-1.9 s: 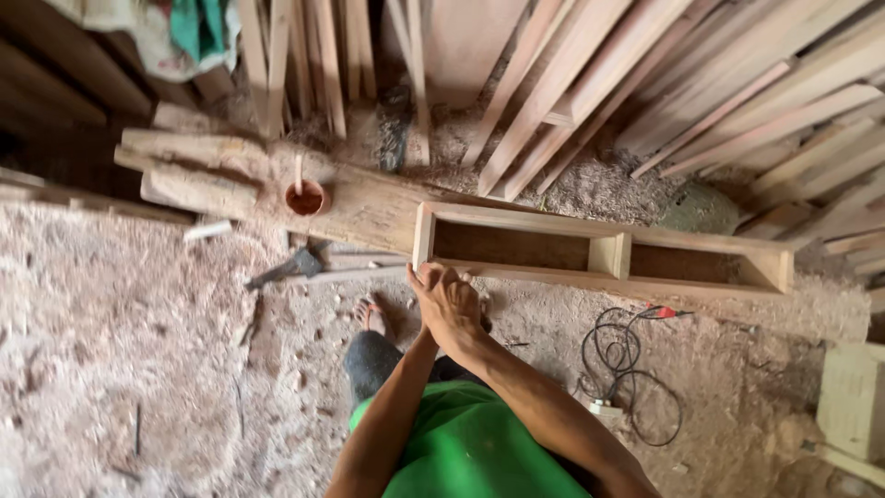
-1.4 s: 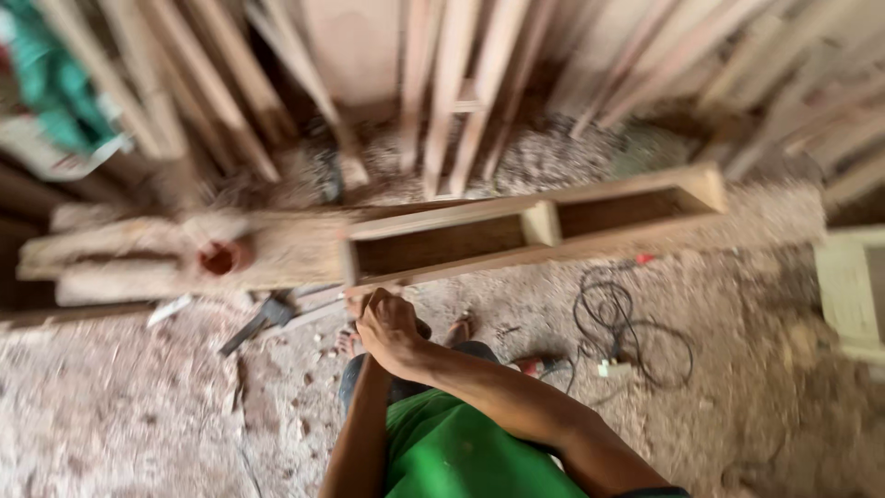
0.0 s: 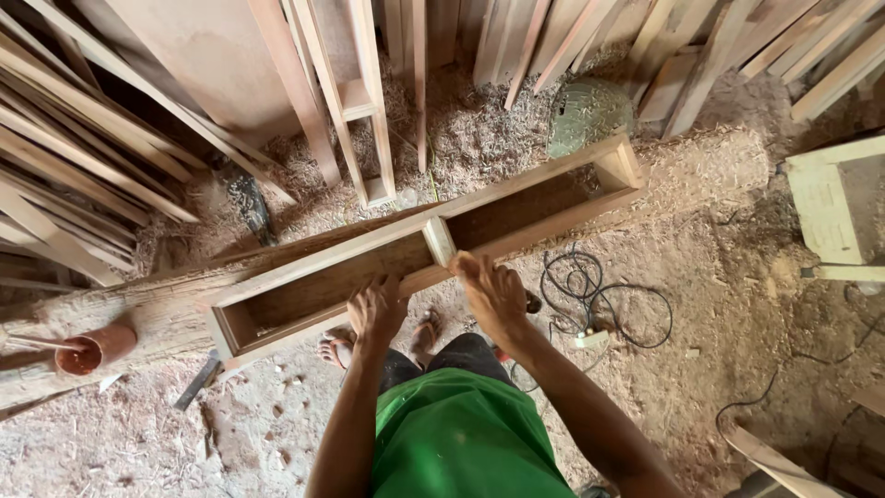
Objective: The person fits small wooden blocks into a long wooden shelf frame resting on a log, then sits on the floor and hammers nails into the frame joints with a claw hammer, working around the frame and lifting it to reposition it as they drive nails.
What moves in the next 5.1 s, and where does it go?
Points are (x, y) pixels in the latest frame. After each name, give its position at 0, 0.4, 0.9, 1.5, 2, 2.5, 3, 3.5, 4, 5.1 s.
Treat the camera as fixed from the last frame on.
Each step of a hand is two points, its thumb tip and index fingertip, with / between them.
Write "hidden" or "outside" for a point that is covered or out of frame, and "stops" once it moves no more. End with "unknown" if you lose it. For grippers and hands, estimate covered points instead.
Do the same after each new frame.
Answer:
long wooden shelf frame: (437, 245) (439, 243) (442, 240) (437, 242) (442, 238) (414, 250) (417, 250) (424, 252) (416, 257) (414, 257)
putty knife with orange filler: (487, 277) (490, 282) (490, 278) (464, 237) (494, 276) (633, 278) (635, 261) (656, 262) (654, 256) (655, 202)
left hand: (403, 290)/(398, 278) (407, 286)/(400, 274) (410, 290)/(402, 279) (411, 286)/(402, 280) (407, 291)/(401, 282) (417, 281)/(419, 258) (531, 265)/(527, 252) (527, 256)/(529, 251) (524, 259)/(522, 260) (527, 262)/(526, 260)
right hand: (478, 279)/(465, 258) (480, 284)/(470, 260) (475, 271)/(472, 259) (443, 222)/(447, 209) (481, 268)/(478, 246) (638, 277)/(635, 266) (631, 261)/(630, 242) (650, 264)/(643, 249) (647, 246)/(639, 244) (625, 187)/(619, 190)

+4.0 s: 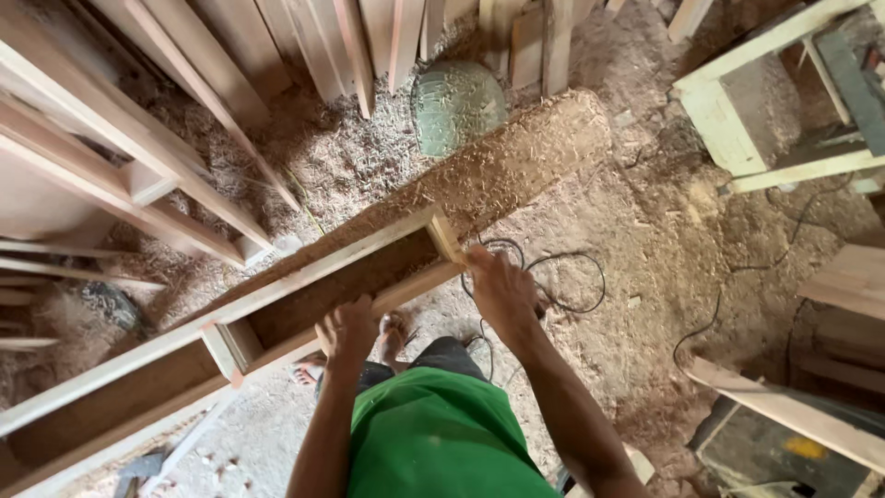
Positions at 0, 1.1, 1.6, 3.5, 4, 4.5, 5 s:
long wooden shelf frame: (230, 351) (233, 349) (231, 348) hidden hidden hidden (255, 331)
putty knife with orange filler: (487, 274) (481, 211) (478, 213) (457, 250) (455, 235) (454, 243) (480, 260)
right hand: (475, 267)/(471, 264) (446, 204)/(444, 207) (452, 202)/(440, 209) (440, 249)/(442, 268) (436, 234)/(433, 237) (443, 243)/(444, 235) (469, 264)/(476, 234)

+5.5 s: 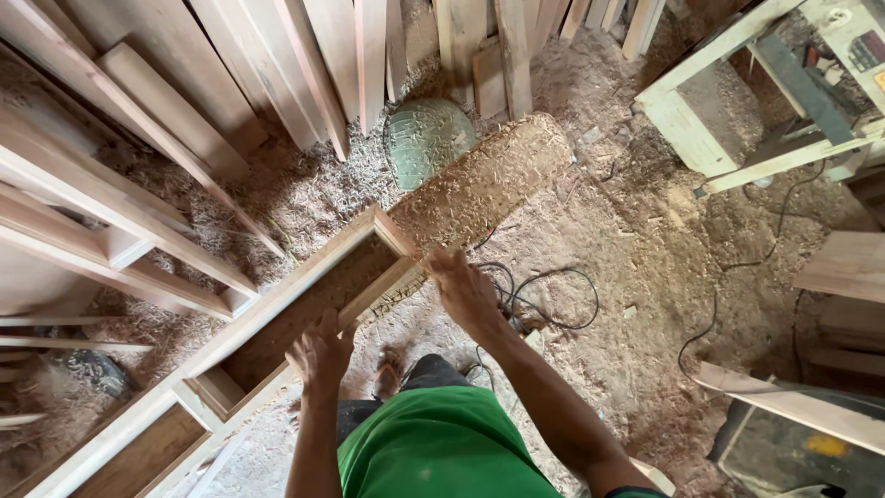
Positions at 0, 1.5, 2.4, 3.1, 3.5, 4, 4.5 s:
long wooden shelf frame: (210, 394) (219, 398) (212, 398) (181, 412) stops
putty knife with orange filler: (445, 271) (441, 243) (423, 200) (286, 335) (222, 398) (195, 438) (238, 392)
left hand: (353, 323)/(335, 323) (355, 318)/(349, 322) (344, 317)/(340, 318) (289, 375)/(282, 362) (135, 450)/(133, 429) (110, 483)/(112, 475) (151, 437)/(173, 445)
right hand: (437, 270)/(425, 258) (425, 240)/(407, 227) (393, 199)/(385, 207) (279, 316)/(279, 343) (225, 394)/(223, 405) (190, 436)/(190, 446) (238, 392)/(231, 391)

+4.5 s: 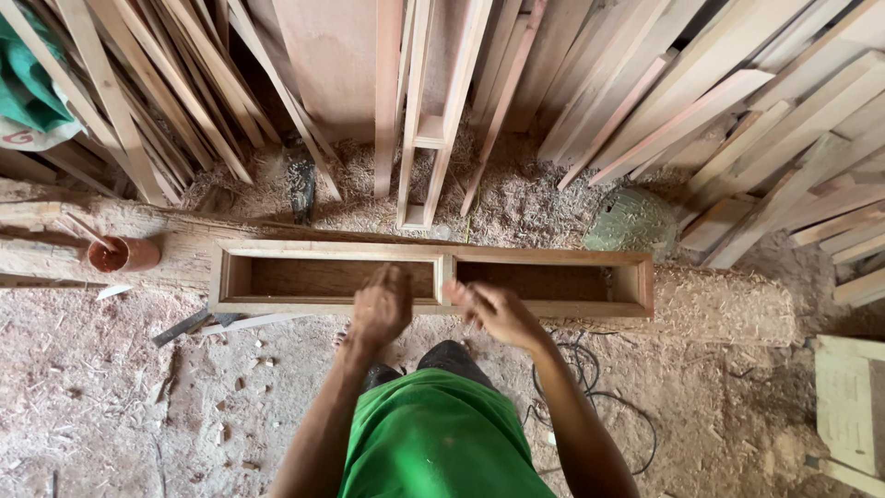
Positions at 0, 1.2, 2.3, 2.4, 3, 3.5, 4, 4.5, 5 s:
putty knife with orange filler: (467, 297) (486, 219) (485, 246) (481, 259) (484, 261) (476, 257) (472, 317) (492, 341) (484, 341)
left hand: (406, 278)/(403, 293) (382, 277)/(375, 290) (384, 277)/(377, 293) (384, 276)/(376, 295) (382, 284)/(372, 292) (377, 294)/(370, 292) (392, 313)/(375, 294) (394, 318)/(381, 301) (357, 316)/(345, 296)
right hand: (472, 298)/(460, 292) (464, 245)/(459, 238) (480, 245)/(479, 255) (484, 255)/(482, 261) (489, 267)/(486, 259) (479, 260)/(474, 254) (476, 321)/(470, 314) (483, 341)/(471, 308) (470, 329)/(465, 304)

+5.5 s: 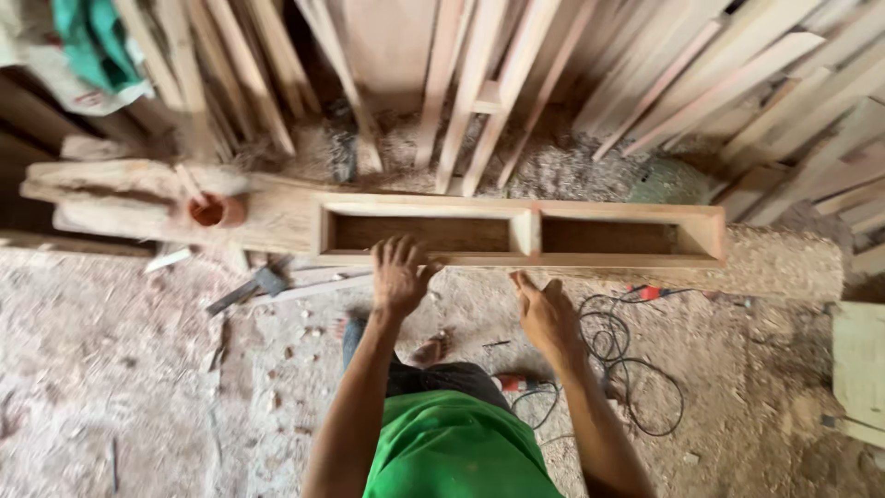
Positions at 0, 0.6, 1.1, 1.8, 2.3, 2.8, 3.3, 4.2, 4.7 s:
long wooden shelf frame: (526, 232) (506, 230) (505, 230) (501, 225) (492, 219) (503, 219) (532, 233) (559, 232) (535, 241)
putty knife with orange filler: (530, 290) (362, 293) (365, 300) (348, 239) (324, 230) (366, 257) (415, 289) (645, 268) (635, 335)
left hand: (440, 266)/(423, 241) (301, 256)/(299, 252) (334, 239)/(320, 224) (335, 247)/(330, 224) (315, 232)/(323, 216) (328, 258)/(327, 242) (346, 247)/(347, 253) (457, 238)/(459, 225) (440, 275)/(441, 252)
right hand: (521, 295)/(516, 277) (344, 291)/(332, 263) (343, 302)/(339, 268) (330, 233)/(353, 220) (302, 226)/(325, 216) (307, 225)/(318, 232) (414, 288)/(402, 295) (624, 238)/(623, 259) (636, 308)/(619, 297)

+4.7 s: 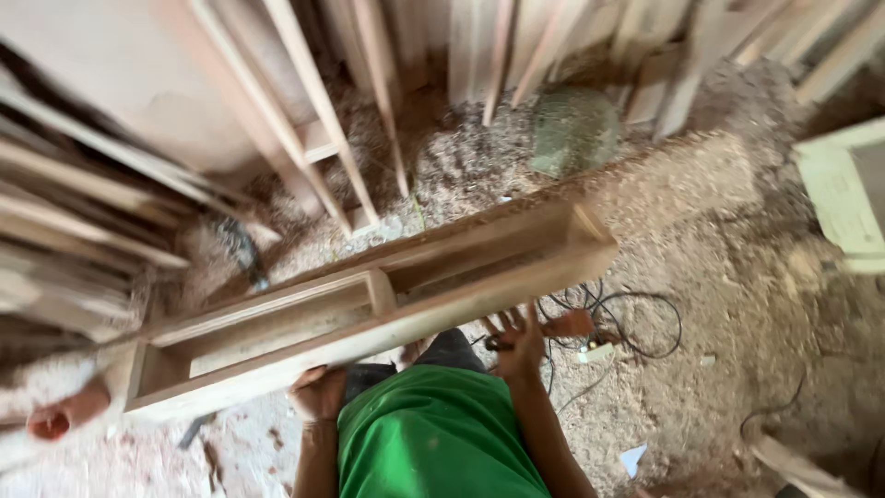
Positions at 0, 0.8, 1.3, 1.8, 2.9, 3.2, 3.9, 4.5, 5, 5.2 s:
long wooden shelf frame: (376, 307) (407, 319) (393, 326) (174, 271) (239, 150) (256, 139) (276, 159) (276, 159) (276, 159) hidden
putty knife with orange filler: (545, 329) (552, 301) (551, 302) (450, 244) (460, 400) (445, 359) (346, 296) (168, 422) hidden hidden
left hand: (316, 369)/(310, 342) (327, 376)/(341, 356) (318, 369)/(327, 354) (69, 353)/(50, 343) (226, 154)/(192, 129) (237, 131)/(220, 115) (276, 344)/(278, 333) (188, 423)/(206, 411) (68, 426)/(41, 412) (72, 425)/(40, 416)
right hand: (533, 304)/(520, 293) (511, 291)/(524, 294) (509, 292)/(518, 300) (412, 245)/(412, 248) (427, 388)/(433, 388) (410, 365)/(415, 367) (342, 317)/(345, 322) (210, 459)/(196, 421) (350, 494)/(362, 476) outside

